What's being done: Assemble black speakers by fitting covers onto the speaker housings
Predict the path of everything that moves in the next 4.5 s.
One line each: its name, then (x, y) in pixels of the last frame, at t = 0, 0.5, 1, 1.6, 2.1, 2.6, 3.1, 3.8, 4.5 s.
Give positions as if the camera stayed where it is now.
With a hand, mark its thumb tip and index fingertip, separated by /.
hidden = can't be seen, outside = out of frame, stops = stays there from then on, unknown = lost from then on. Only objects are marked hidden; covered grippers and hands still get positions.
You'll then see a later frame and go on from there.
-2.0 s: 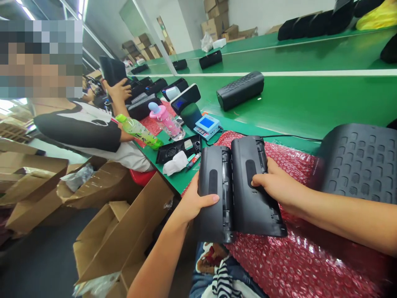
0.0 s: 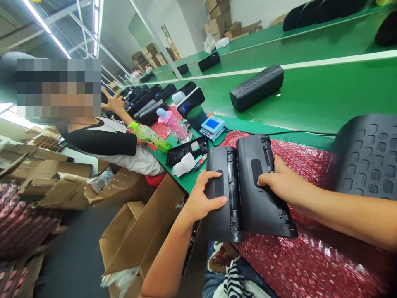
black speaker with fitted cover: (224, 194) (223, 194) (222, 193) (218, 195) (219, 198) (214, 193) (239, 84) (235, 89) (232, 79)
black textured speaker cover: (263, 187) (264, 189) (282, 190) (282, 185) (285, 187) (273, 204) stops
left hand: (227, 199)/(220, 177) (226, 198)/(216, 168) (226, 197)/(207, 162) (220, 198)/(204, 167) (217, 201)/(205, 169) (208, 196)/(201, 161) (253, 109)/(191, 43) (236, 102)/(191, 43) (244, 94)/(189, 38)
right hand: (256, 181)/(260, 163) (250, 183)/(252, 148) (257, 186)/(263, 184) (265, 167)/(281, 128) (284, 161)/(274, 132) (223, 165)/(228, 147) (230, 61)/outside (243, 48)/outside (225, 115)/outside

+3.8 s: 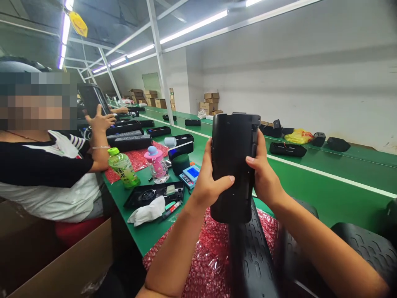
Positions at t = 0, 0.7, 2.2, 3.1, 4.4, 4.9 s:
black speaker with fitted cover: (234, 168) (233, 164) (225, 165) (232, 160) (238, 159) (227, 158)
left hand: (236, 177)/(214, 137) (242, 176)/(214, 136) (260, 213)/(203, 138) (254, 208)/(204, 137) (257, 206)/(208, 135) (251, 214)/(209, 136)
right hand: (244, 157)/(254, 127) (231, 183)/(258, 123) (229, 192)/(252, 126) (232, 193)/(265, 126) (233, 189)/(264, 123) (237, 193)/(268, 124)

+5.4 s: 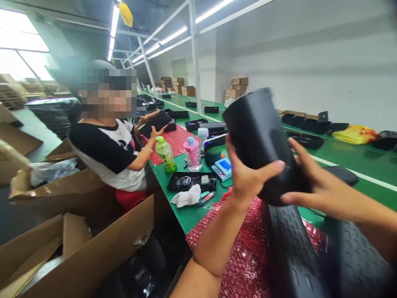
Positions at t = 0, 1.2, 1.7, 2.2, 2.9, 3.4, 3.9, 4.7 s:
black speaker with fitted cover: (262, 147) (275, 155) (296, 172) stops
black textured speaker cover: (293, 252) (293, 252) (300, 251) (253, 251) (226, 224) (161, 239) (210, 240) (247, 239)
black speaker housing with drivers: hidden hidden (290, 257) (246, 250) (234, 239) (230, 235) (241, 241) (246, 246)
left hand: (282, 156)/(228, 133) (220, 142)/(219, 142) unknown
right hand: (277, 187)/(288, 133) (271, 153)/(272, 156) (294, 217)/(294, 222) (264, 248)/(267, 243) (240, 281)/(239, 245) (227, 281)/(243, 255) (238, 261)/(247, 252) outside

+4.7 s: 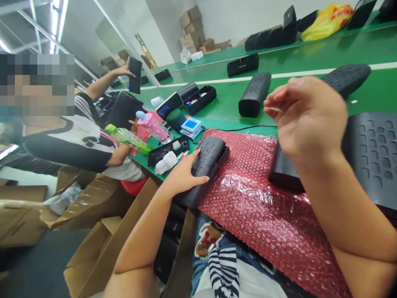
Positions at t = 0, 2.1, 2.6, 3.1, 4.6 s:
left hand: (208, 177)/(199, 150) (208, 178)/(201, 151) (208, 178)/(201, 150) (208, 181)/(200, 151) (201, 152)/(204, 140)

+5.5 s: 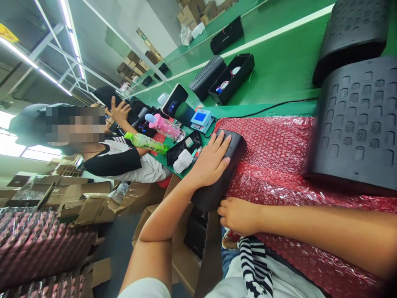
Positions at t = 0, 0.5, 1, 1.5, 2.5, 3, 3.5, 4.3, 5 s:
black textured speaker cover: (218, 170) (221, 167) (221, 166) (222, 167) (221, 169) (216, 165) (214, 166) (213, 166) (207, 166)
black speaker housing with drivers: (226, 176) (229, 174) (229, 173) (229, 173) (228, 175) (223, 172) (220, 172) (220, 172) (214, 172)
left hand: (229, 159)/(231, 138) (234, 163)/(229, 136) (234, 163)/(230, 137) (235, 164)/(231, 137) (239, 169)/(224, 133) (224, 163)/(215, 135) (219, 161)/(209, 138) (217, 175)/(208, 138) (211, 169)/(204, 137)
right hand: (230, 229)/(229, 224) (229, 228)/(229, 225) (230, 228)/(230, 224) (230, 227)/(230, 224) (230, 228)/(230, 225) (220, 200)/(222, 205) (224, 163)/(230, 134) (221, 162)/(231, 133) (215, 158)/(225, 132)

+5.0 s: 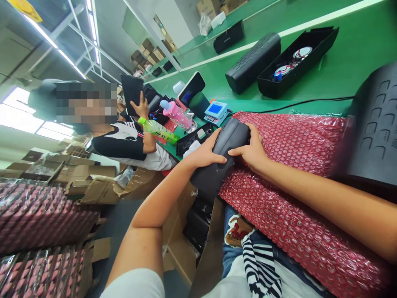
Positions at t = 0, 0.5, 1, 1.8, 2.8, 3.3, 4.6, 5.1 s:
black textured speaker cover: (221, 158) (220, 157) (221, 157) (213, 160) (216, 159) (216, 157) hidden hidden
black speaker housing with drivers: (227, 165) (226, 163) (227, 163) (217, 168) (223, 166) (223, 165) hidden hidden
black speaker housing with drivers: (297, 63) (297, 63) (297, 63) (297, 63) (288, 126) (270, 154) (225, 206) (225, 206)
left hand: (226, 161)/(220, 128) (224, 157)/(221, 127) (228, 160)/(219, 128) (223, 154)/(221, 125) (219, 156)/(217, 127) (220, 156)/(217, 128) unknown
right hand: (230, 151)/(243, 125) (229, 149)/(244, 124) (229, 150)/(244, 123) (222, 143)/(220, 117) (299, 156)/(300, 154) (250, 183)/(249, 170) unknown

